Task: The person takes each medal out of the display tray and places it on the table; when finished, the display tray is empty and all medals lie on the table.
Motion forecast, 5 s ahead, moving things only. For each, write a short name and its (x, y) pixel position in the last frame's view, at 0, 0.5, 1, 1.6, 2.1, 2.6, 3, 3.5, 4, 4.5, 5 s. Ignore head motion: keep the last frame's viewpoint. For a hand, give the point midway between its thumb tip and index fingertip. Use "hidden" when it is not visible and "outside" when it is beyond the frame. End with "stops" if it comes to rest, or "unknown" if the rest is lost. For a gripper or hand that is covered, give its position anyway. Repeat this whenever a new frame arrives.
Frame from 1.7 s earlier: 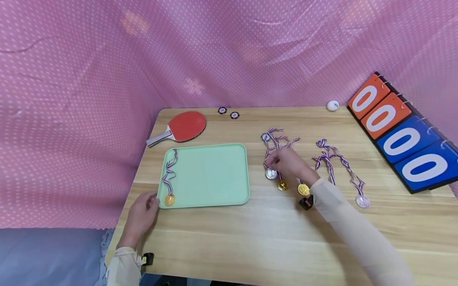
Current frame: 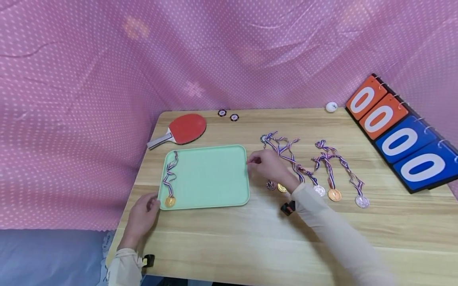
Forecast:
gold medal with striped ribbon: (170, 202) (170, 202) (170, 202) (170, 202) (168, 202) (171, 198) (203, 188) (250, 158) (253, 142) (257, 172) (260, 179)
right hand: (243, 165) (191, 186) (174, 194) (166, 197) (163, 196) (166, 189) (194, 181) (244, 149) (248, 132) (251, 163) (253, 171)

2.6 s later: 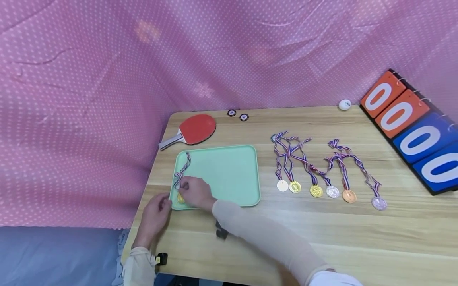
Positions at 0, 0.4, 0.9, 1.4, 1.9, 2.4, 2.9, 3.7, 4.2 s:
gold medal with striped ribbon: (182, 198) (214, 188) (261, 158) (263, 142) (267, 172) (270, 179) (267, 185) stops
left hand: (167, 196) (167, 196) (167, 196) (167, 196) (167, 195) (167, 195) (167, 195) (167, 195) (160, 189)
right hand: (177, 189) (205, 181) (254, 149) (258, 131) (261, 163) (264, 171) (262, 177) (287, 171) (342, 192)

